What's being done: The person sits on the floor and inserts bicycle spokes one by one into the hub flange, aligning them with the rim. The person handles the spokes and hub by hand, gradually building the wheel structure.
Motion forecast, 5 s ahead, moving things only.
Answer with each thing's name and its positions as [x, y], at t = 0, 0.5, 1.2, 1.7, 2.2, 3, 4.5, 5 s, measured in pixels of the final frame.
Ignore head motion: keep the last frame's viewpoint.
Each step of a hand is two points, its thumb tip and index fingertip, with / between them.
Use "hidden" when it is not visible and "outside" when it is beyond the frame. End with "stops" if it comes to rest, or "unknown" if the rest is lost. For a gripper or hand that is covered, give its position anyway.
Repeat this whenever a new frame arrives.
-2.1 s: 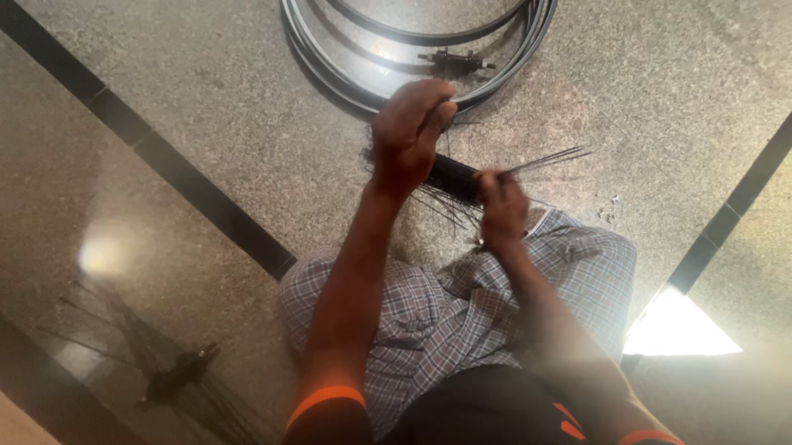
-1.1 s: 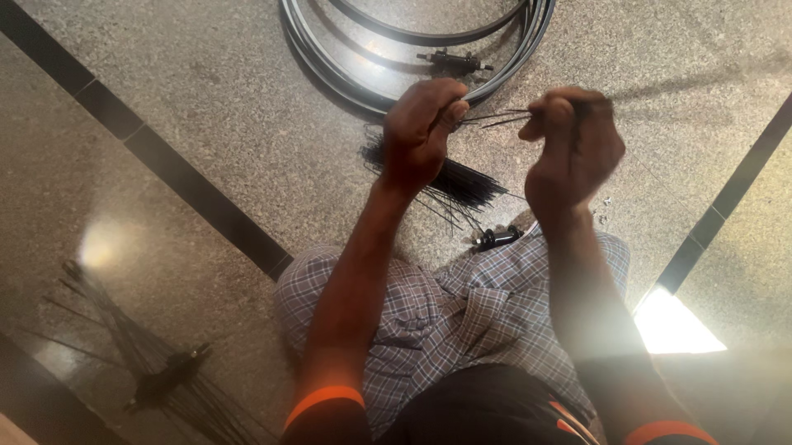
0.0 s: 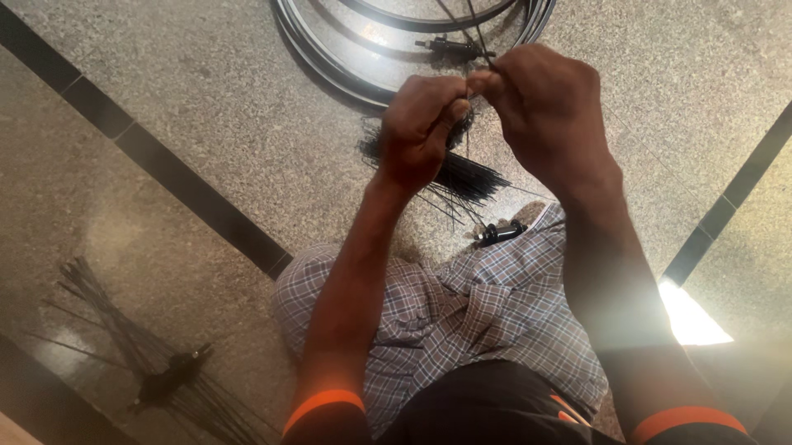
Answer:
black wheel hub being laced with spokes: [458, 129] [461, 129] [461, 129] [463, 130] [461, 134] [461, 137] [456, 130] [445, 143]
small bunch of black spokes: [486, 57] [565, 50] [547, 34] [536, 33] [573, 19] [561, 19] hidden hidden
right hand: [481, 74]/[497, 83] [533, 57]/[522, 69] [531, 41]/[518, 62] [510, 38]/[507, 63] [550, 30]/[526, 46] [538, 33]/[517, 44] [441, 156]/[487, 73] [424, 163]/[439, 110]

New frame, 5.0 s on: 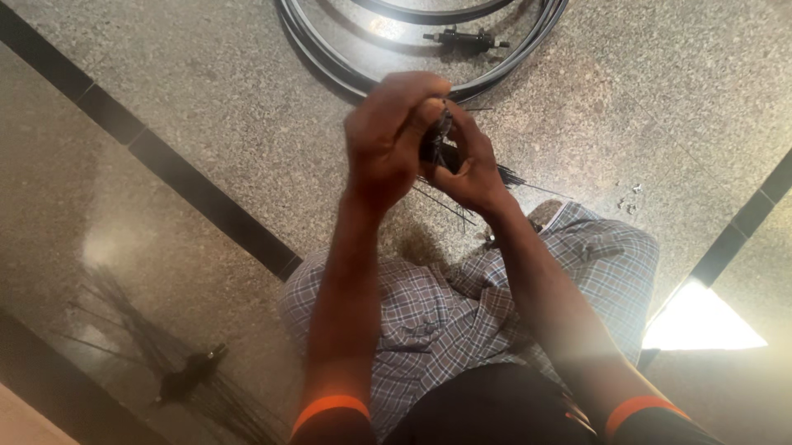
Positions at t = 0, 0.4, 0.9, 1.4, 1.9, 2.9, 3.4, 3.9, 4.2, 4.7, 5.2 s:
black wheel hub being laced with spokes: [438, 138] [440, 138] [434, 136] [471, 90] [513, 141] [473, 216] [460, 226] [439, 179] [427, 153] [411, 155] [399, 167]
left hand: [434, 96]/[443, 85] [437, 102]/[445, 89] [423, 101]/[433, 89] [471, 169]/[465, 130] [426, 85]/[427, 118] [494, 86]/[509, 62] [469, 121]/[457, 87] [457, 125]/[455, 108] [406, 105]/[417, 117] [384, 104]/[388, 124] [368, 104]/[372, 126]
right hand: [421, 159]/[434, 102] [409, 161]/[426, 107] [421, 161]/[424, 115] [485, 132]/[474, 92] [535, 168]/[538, 119] [491, 129]/[474, 137] [469, 130]/[449, 123] [451, 92]/[438, 61] [471, 105]/[466, 93] [451, 158]/[456, 116] [471, 163]/[466, 142]

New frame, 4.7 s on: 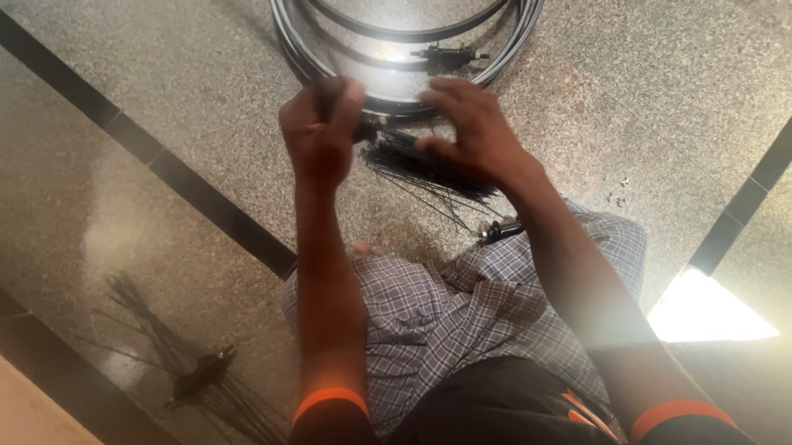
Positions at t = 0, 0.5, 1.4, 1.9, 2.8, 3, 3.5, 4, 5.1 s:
black wheel hub being laced with spokes: [377, 133] [368, 145] [378, 153] [373, 149] [384, 154] [392, 145] [414, 121] hidden [370, 140]
left hand: [349, 89]/[355, 108] [335, 90]/[340, 110] [347, 90]/[351, 119] [350, 85]/[355, 107] [327, 72]/[334, 70] [341, 89]/[332, 77] [442, 119]/[420, 54] [419, 84]/[401, 73] [331, 114]/[327, 119]
right hand: [421, 141]/[421, 102] [441, 146]/[435, 127] [423, 147]/[417, 142] [428, 136]/[422, 113] [377, 129]/[365, 80] [383, 144]/[368, 121] [425, 52]/[417, 66] [353, 59]/[354, 64] [421, 203]/[426, 168]

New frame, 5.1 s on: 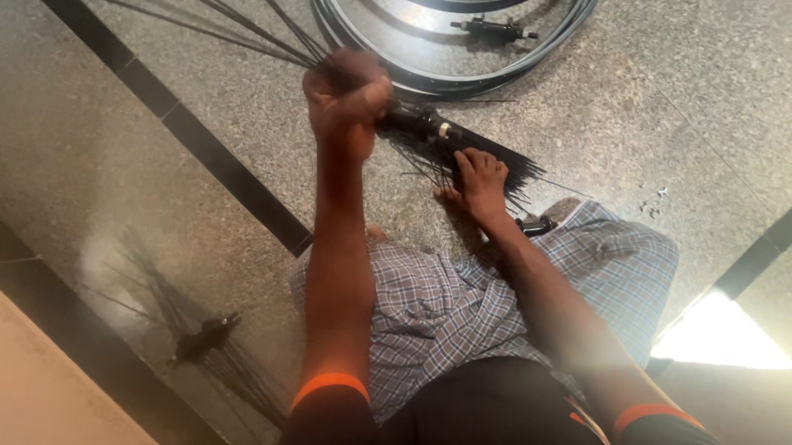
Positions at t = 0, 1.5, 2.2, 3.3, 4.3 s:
black wheel hub being laced with spokes: [415, 121] [434, 132] [448, 158] [446, 158] [424, 114]
larger handful of black spokes: hidden [553, 167] [589, 220] [594, 217] [606, 138]
left hand: [375, 86]/[370, 92] [381, 78]/[370, 90] [382, 96]/[380, 106] [377, 98]/[378, 107] [321, 19]/[355, 73]
right hand: [447, 188]/[458, 153] [537, 149]/[529, 157] [543, 196]/[538, 168] [558, 199]/[554, 171] [567, 139]/[535, 127]

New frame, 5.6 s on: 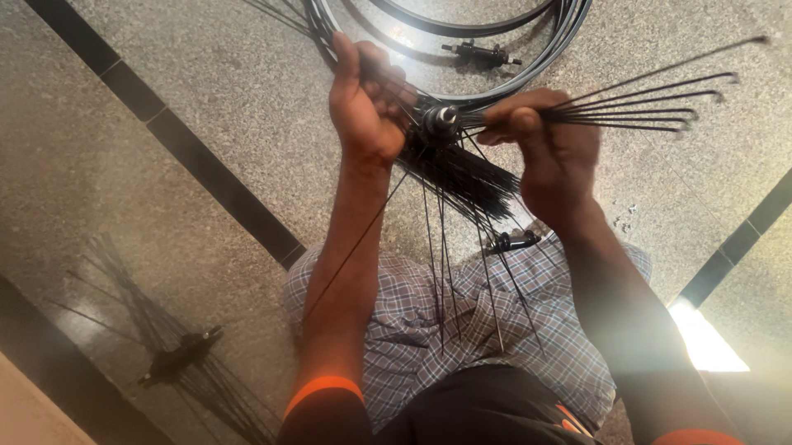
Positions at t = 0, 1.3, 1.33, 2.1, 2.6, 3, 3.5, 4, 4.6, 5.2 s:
black wheel hub being laced with spokes: [436, 127] [444, 107] [444, 107] [471, 114] [480, 110] [478, 110] [466, 103] [468, 103] [463, 106] [468, 115]
larger handful of black spokes: [582, 112] [601, 150] [601, 149] [617, 135] [630, 130] [611, 121] [679, 161] [603, 170] [682, 180] [603, 187]
left hand: [336, 35]/[365, 83] [320, 70]/[363, 81] [320, 71]/[363, 81] [355, 76]/[395, 88] [365, 66]/[400, 80] [360, 65]/[399, 80] [343, 61]/[386, 82] [347, 64]/[388, 82] [337, 64]/[382, 79] [337, 71]/[383, 90]
right hand: [522, 114]/[498, 119] [572, 141]/[540, 130] [572, 140]/[540, 130] [582, 124]/[552, 123] [597, 117]/[565, 120] [547, 112]/[530, 121] [663, 143]/[621, 152] [559, 149]/[546, 141] [607, 166]/[605, 137] [520, 152]/[518, 138]

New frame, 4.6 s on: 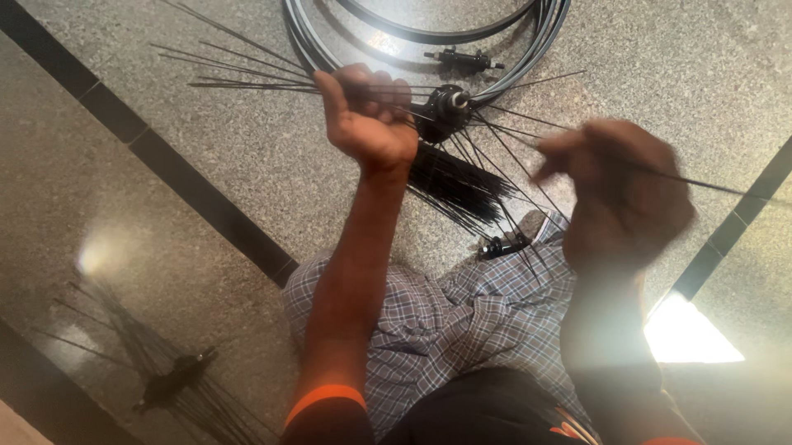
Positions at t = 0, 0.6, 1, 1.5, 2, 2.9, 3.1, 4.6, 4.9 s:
black wheel hub being laced with spokes: [443, 111] [448, 120] [439, 115] [446, 109] [440, 105] [419, 98] [422, 99] [391, 127] [397, 126]
larger handful of black spokes: [656, 174] [583, 184] [487, 120] [485, 117] hidden hidden hidden hidden hidden
left hand: [316, 76]/[361, 88] [316, 83]/[362, 99] [321, 77]/[367, 85] [320, 77]/[364, 85] [313, 75]/[358, 87] [288, 78]/[336, 83] [292, 75]/[339, 82] [269, 68]/[317, 73] [262, 67]/[314, 77]
right hand: [585, 164]/[580, 136] [501, 154]/[497, 141] [459, 130]/[465, 97] [497, 113]/[561, 66] [461, 113]/[456, 101] [428, 159]/[414, 146] [420, 164]/[411, 148] [490, 187]/[491, 184] [550, 211]/[536, 215]

